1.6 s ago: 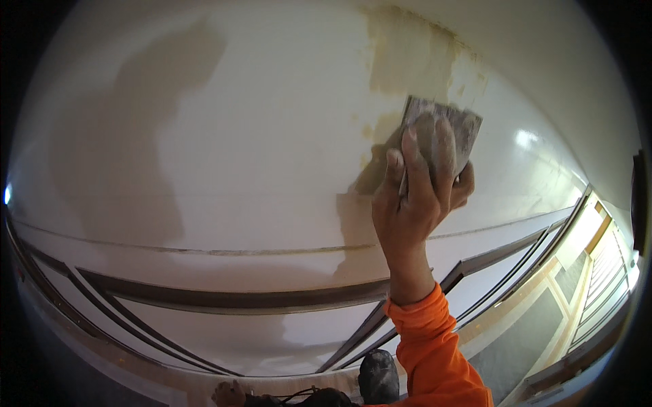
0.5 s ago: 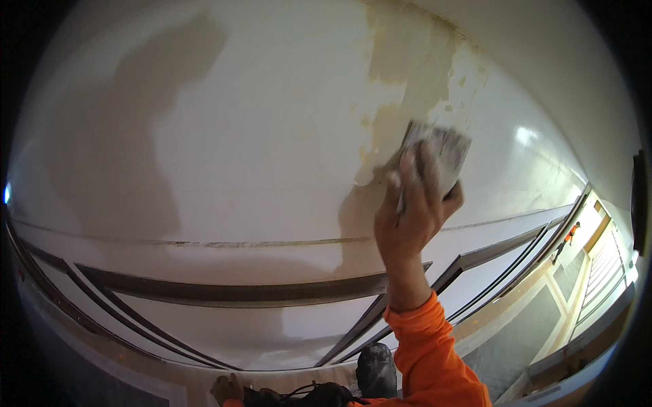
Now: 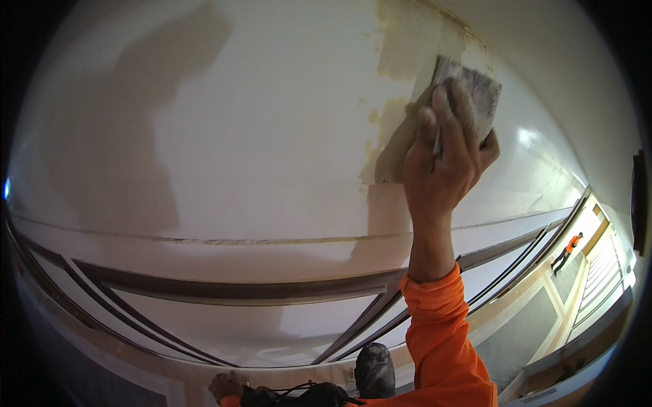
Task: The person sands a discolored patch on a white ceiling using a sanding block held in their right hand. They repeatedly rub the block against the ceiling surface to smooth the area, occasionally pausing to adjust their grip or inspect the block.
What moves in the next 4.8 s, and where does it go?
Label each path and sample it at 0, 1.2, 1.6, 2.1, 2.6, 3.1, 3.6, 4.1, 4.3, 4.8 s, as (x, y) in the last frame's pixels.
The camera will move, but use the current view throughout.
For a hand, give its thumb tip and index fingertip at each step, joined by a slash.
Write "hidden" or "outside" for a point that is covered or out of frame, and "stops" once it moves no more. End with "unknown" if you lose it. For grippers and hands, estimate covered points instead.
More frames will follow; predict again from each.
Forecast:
dusty gray sanding block: (464, 102) (433, 167) (448, 127) (438, 150) (445, 120) (436, 157) (447, 122) (434, 143) (450, 103) (421, 178)
right hand: (421, 131)/(427, 110) (406, 168)/(407, 147) (407, 152)/(414, 128) (406, 155)/(410, 134) (408, 143)/(410, 123) (405, 166)/(411, 141) (410, 147)/(412, 125) (404, 150)/(408, 127) (411, 134)/(415, 109) (398, 181)/(400, 159)

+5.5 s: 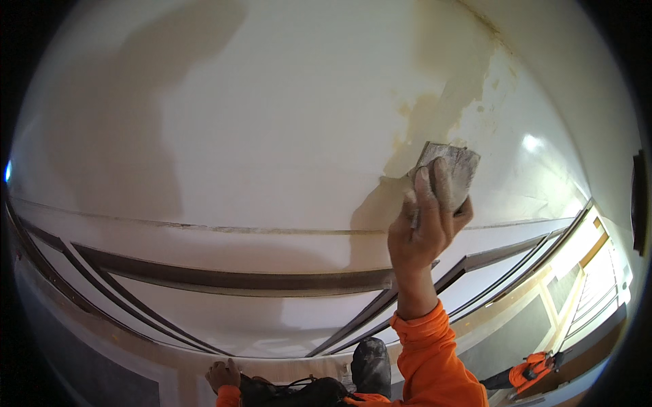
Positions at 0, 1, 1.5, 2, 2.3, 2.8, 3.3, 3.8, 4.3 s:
dusty gray sanding block: (445, 178) (444, 171) (477, 116) (446, 171) (440, 174) (482, 118) (456, 165) (476, 120) (443, 169)
right hand: (421, 175)/(426, 153) (412, 175)/(418, 151) (431, 140)/(439, 114) (420, 168)/(426, 147) (414, 177)/(419, 156) (446, 147)/(449, 120) (437, 173)/(436, 146) (442, 143)/(446, 117) (417, 188)/(416, 162)

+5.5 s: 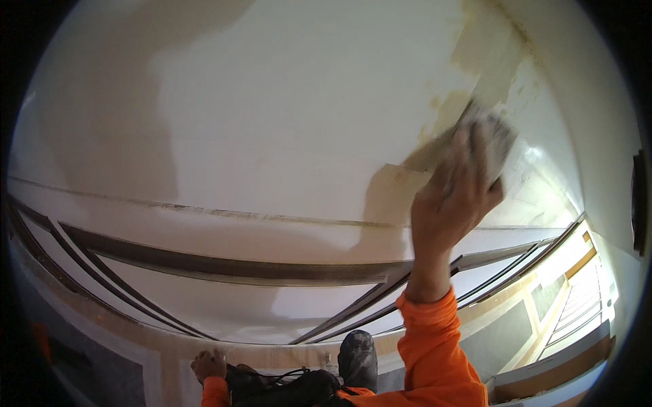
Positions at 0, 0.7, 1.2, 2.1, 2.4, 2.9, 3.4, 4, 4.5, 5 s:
dusty gray sanding block: (482, 142) (453, 174) (505, 97) (466, 160) (458, 165) (498, 109) (455, 170) (474, 144) (480, 131) (485, 137)
right hand: (448, 161)/(454, 137) (422, 186)/(427, 162) (472, 126)/(478, 95) (437, 177)/(442, 149) (427, 179)/(433, 156) (460, 131)/(469, 102) (427, 184)/(433, 158) (445, 159)/(449, 133) (452, 146)/(456, 119) (449, 161)/(455, 134)

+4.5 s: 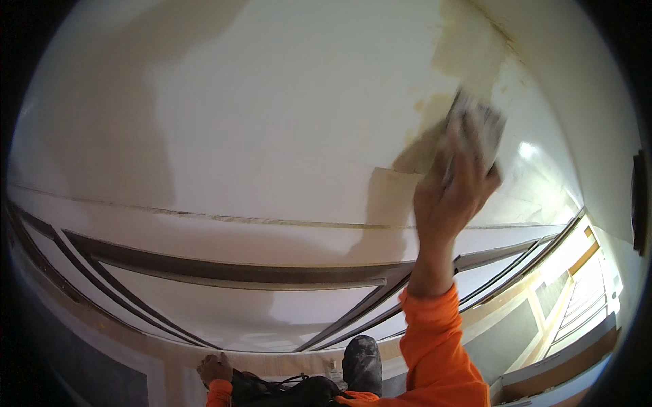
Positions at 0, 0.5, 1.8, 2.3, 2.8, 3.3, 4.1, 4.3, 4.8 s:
dusty gray sanding block: (474, 132) (479, 138) (494, 110) (443, 176) (476, 112) (440, 171) (472, 138) (464, 161) (476, 118)
right hand: (447, 148)/(451, 122) (446, 163)/(450, 136) (459, 135)/(462, 107) (419, 188)/(425, 159) (446, 138)/(450, 108) (420, 175)/(420, 153) (447, 158)/(447, 129) (439, 178)/(443, 152) (451, 136)/(455, 108)

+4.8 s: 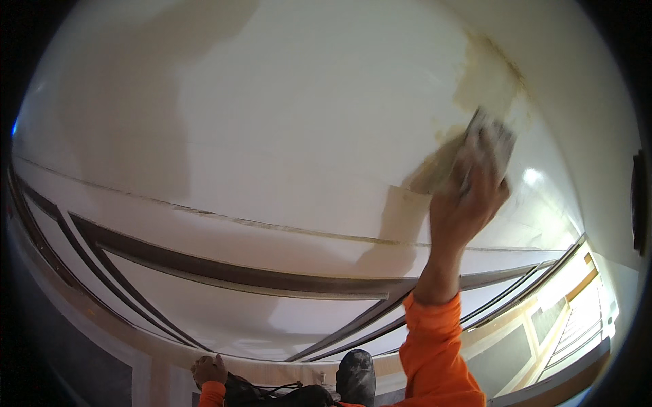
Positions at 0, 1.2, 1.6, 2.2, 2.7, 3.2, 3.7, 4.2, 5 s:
dusty gray sanding block: (487, 146) (467, 176) (453, 191) (456, 182) (471, 155) (458, 181) (476, 156) (472, 178) (470, 174)
right hand: (463, 162)/(469, 136) (438, 191)/(445, 166) (428, 201)/(438, 172) (427, 202)/(435, 175) (438, 179)/(448, 145) (429, 203)/(436, 173) (451, 177)/(458, 143) (447, 196)/(449, 170) (446, 190)/(450, 167)

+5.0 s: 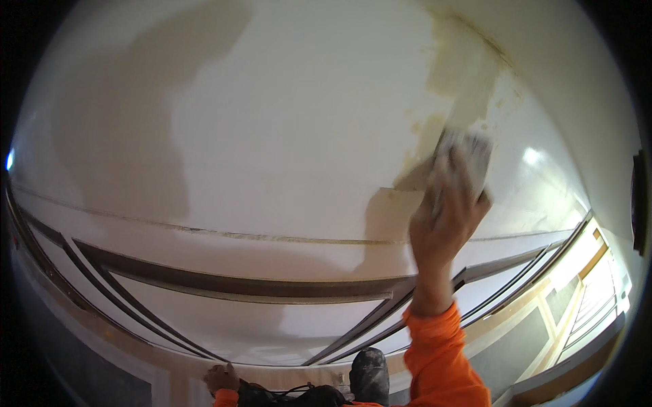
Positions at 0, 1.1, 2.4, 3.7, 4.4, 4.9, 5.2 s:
dusty gray sanding block: (461, 165) (495, 122) (488, 125) (487, 123) (492, 120) (456, 185) (452, 190)
right hand: (437, 184)/(438, 160) (466, 149)/(471, 113) (459, 146)/(462, 119) (464, 143)/(465, 113) (470, 139)/(470, 113) (432, 197)/(436, 175) (428, 196)/(432, 171)

